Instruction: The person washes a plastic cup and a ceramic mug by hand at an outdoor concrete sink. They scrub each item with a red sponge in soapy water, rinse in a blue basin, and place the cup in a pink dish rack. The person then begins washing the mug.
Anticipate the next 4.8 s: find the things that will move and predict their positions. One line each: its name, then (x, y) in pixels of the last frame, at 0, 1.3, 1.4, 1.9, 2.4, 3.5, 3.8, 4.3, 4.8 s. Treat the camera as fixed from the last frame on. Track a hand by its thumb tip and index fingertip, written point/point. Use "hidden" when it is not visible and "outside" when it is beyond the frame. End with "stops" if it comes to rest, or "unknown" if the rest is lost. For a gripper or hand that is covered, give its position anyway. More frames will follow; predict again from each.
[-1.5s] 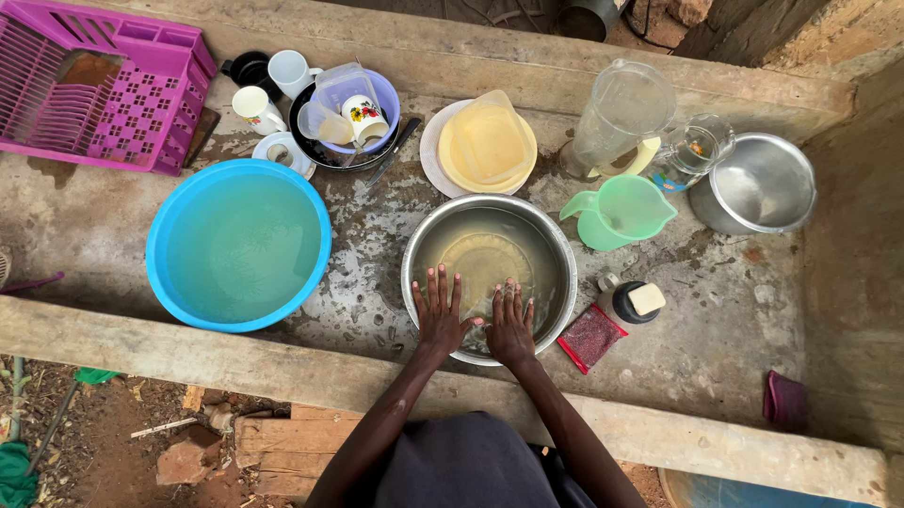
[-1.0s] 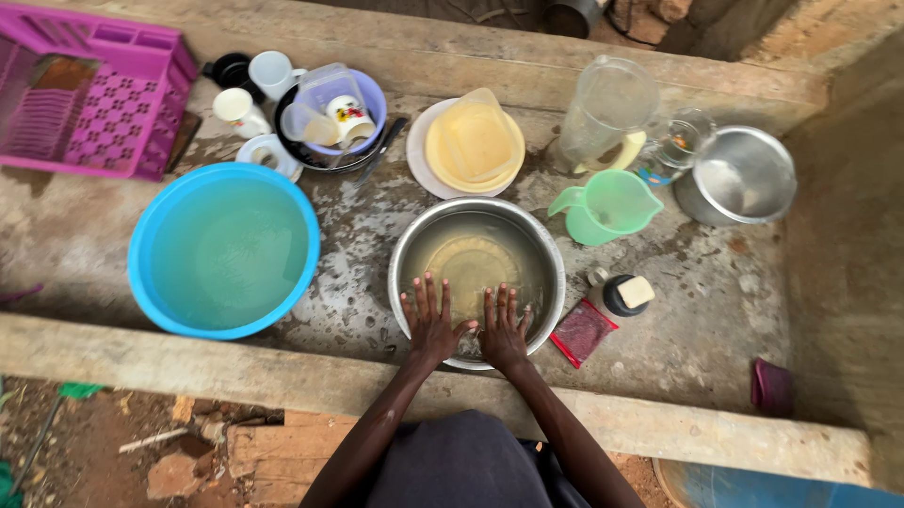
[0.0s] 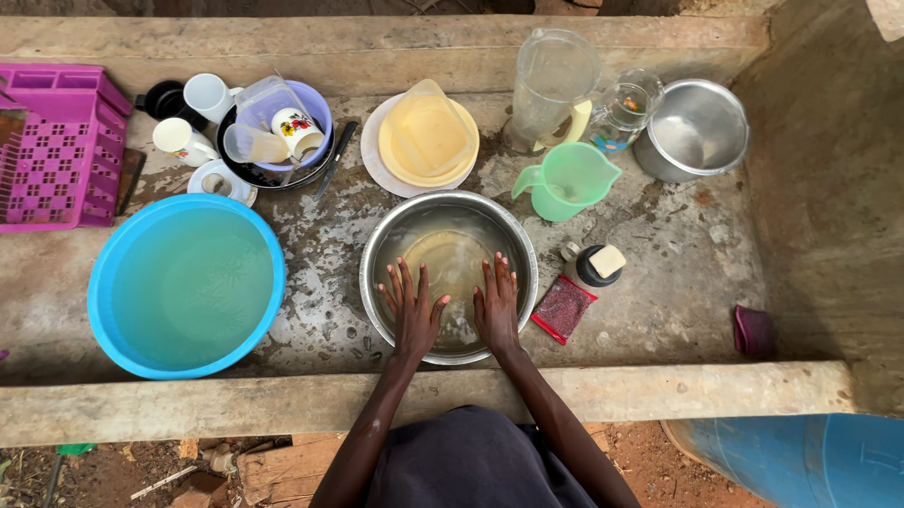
red scrubbing sponge: (562, 308) (569, 297) (561, 294) (522, 262) (477, 265) (529, 277) (603, 247) (590, 254) (591, 251)
left hand: (447, 296)/(422, 264) (499, 313)/(483, 280) (498, 313)/(482, 280) (480, 300)/(462, 269) (454, 298)/(444, 274) (513, 294)/(518, 272) (554, 293)/(560, 270) (550, 298)/(557, 274) (537, 289)/(543, 263)
right hand: (478, 288)/(487, 261) (552, 307)/(580, 296) (553, 308)/(576, 294) (530, 286)/(533, 262) (482, 280)/(487, 259) (534, 276)/(553, 249) (607, 278)/(610, 245) (602, 264)/(595, 251) (571, 270)/(598, 243)

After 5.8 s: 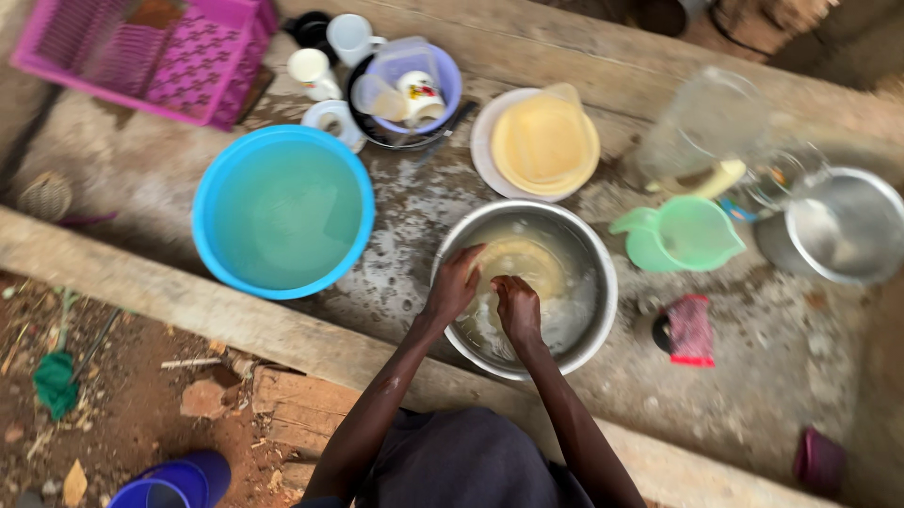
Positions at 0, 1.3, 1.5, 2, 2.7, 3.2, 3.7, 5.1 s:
translucent plastic cup: (380, 99) (380, 99) (380, 99) (380, 99) (381, 112) (389, 165) (432, 218) (604, 324)
left hand: (479, 268)/(483, 243) (364, 263)/(363, 221) (361, 257)/(363, 219) (371, 200)/(361, 178) (369, 146)/(348, 97) (391, 190)/(368, 145) (415, 213)/(420, 207) (567, 317)/(556, 300)
right hand: (500, 288)/(495, 280) (406, 248)/(404, 245) (391, 229)/(391, 225) (383, 147)/(371, 123) (395, 127)/(392, 121) (412, 170)/(413, 171) (462, 213)/(450, 229) (591, 348)/(601, 317)

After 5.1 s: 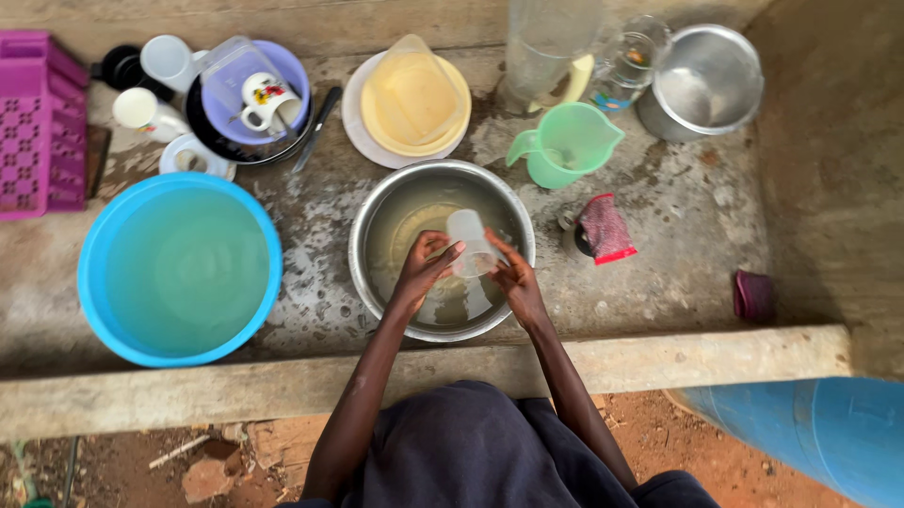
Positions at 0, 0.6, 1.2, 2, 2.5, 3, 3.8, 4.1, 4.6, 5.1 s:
red scrubbing sponge: (606, 229) (588, 215) (571, 211) (473, 264) (449, 245) (450, 249) (460, 258) (445, 262) (461, 251) (533, 265)
translucent plastic cup: (470, 243) (467, 246) (437, 226) (436, 200) stops
cream soap bar: hidden hidden (580, 229) (470, 259) hidden hidden hidden hidden hidden (488, 268)
left hand: (457, 249)/(447, 238) (447, 239)/(441, 236) (413, 227)/(427, 239) (437, 238)/(435, 237) (423, 233)/(446, 236) (430, 245)/(445, 245) (444, 236)/(456, 235) (438, 239)/(456, 235) (440, 242)/(463, 245) (469, 244)/(497, 240)
right hand: (488, 268)/(487, 236) (573, 242)/(592, 205) (568, 223)/(578, 204) (472, 253)/(483, 243) (439, 272)/(445, 250) (446, 241)/(446, 258) (476, 227)/(462, 238) (450, 245)/(450, 233) (460, 250)/(453, 260) (574, 231)/(556, 247)

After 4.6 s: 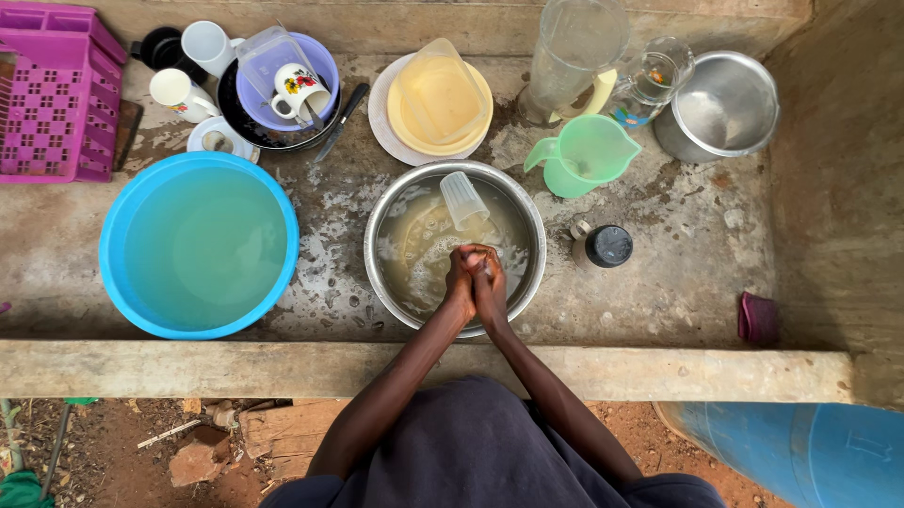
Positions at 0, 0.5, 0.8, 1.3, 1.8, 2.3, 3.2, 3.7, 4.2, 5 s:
red scrubbing sponge: (473, 260) (547, 281) (627, 276) (580, 307) (589, 313) (495, 285) (503, 254) (466, 253) (458, 270) (448, 272)
translucent plastic cup: (463, 200) (463, 200) (463, 200) (463, 200) (463, 200) (473, 208) (434, 227) (445, 247) stops
cream soap bar: hidden (503, 280) (540, 271) (569, 258) (570, 269) (562, 265) stops
black-bottomed metal mug: (605, 246) (605, 246) (605, 258) (570, 277) (563, 272) stops
left hand: (456, 249)/(479, 254) (486, 253)/(513, 253) (534, 254)/(537, 254) (560, 266)/(567, 247) (567, 302)/(578, 273) (462, 223)/(460, 190) (420, 212)/(428, 208) (431, 228)/(450, 233) (437, 229)/(453, 233) (437, 225)/(445, 233)
right hand: (479, 259)/(470, 267) (593, 251)/(574, 265) (612, 255)/(628, 245) (577, 276)/(584, 279) (606, 282)/(595, 281) (500, 275)/(501, 262) (511, 252)/(521, 237) (477, 268)/(478, 247) (470, 278)/(459, 259) (455, 285)/(446, 272)

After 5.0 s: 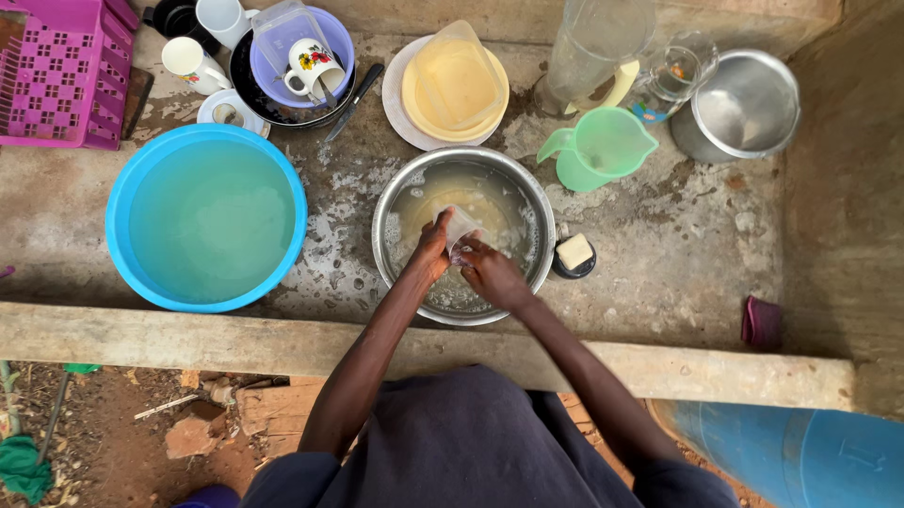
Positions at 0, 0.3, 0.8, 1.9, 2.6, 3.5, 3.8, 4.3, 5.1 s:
red scrubbing sponge: (460, 251) (472, 246) (486, 230) (483, 228) (462, 234) (467, 222) (472, 218) (465, 216) (469, 225)
translucent plastic cup: (459, 231) (465, 215) (472, 215) (480, 228) (460, 222) (461, 214) (473, 212) (456, 205) (459, 213)
left hand: (451, 204)/(457, 213) (460, 200)/(450, 200) (459, 192)/(462, 196) (467, 203)/(484, 212) (449, 197)/(466, 206) (468, 205)/(458, 209) (467, 205)/(481, 224) (465, 208)/(484, 220) (468, 198)/(477, 203)
right hand: (466, 265)/(458, 252) (469, 239)/(463, 240) (485, 238)/(484, 221) (472, 255)/(470, 240) (476, 261)/(457, 237) (484, 251)/(463, 236) (481, 255)/(462, 231) (454, 238)/(462, 222) (465, 224)/(460, 214)

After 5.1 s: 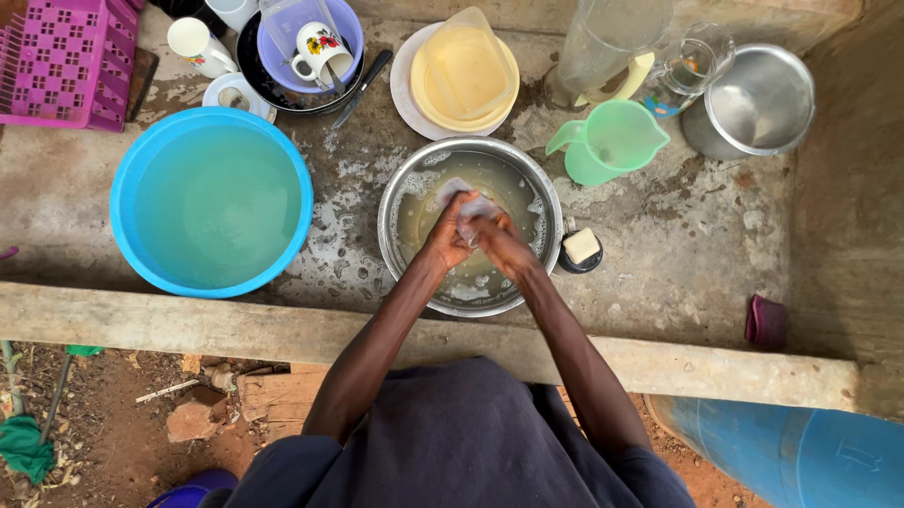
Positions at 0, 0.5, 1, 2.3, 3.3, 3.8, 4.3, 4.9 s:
translucent plastic cup: (465, 206) (466, 204) (470, 211) (471, 219) (468, 217) (471, 220) (464, 226) (466, 225)
left hand: (474, 191)/(483, 197) (460, 182)/(475, 195) (456, 179)/(482, 192) (465, 193)/(480, 220) (458, 189)/(480, 206) (459, 195)/(480, 208) (451, 200)/(470, 212) (455, 198)/(471, 216)
right hand: (469, 218)/(464, 208) (462, 210)/(470, 211) (465, 211)/(462, 215) (492, 249)/(480, 243) (485, 245)/(455, 231) (496, 249)/(477, 233) (462, 235)/(465, 216) (475, 259)/(479, 251)

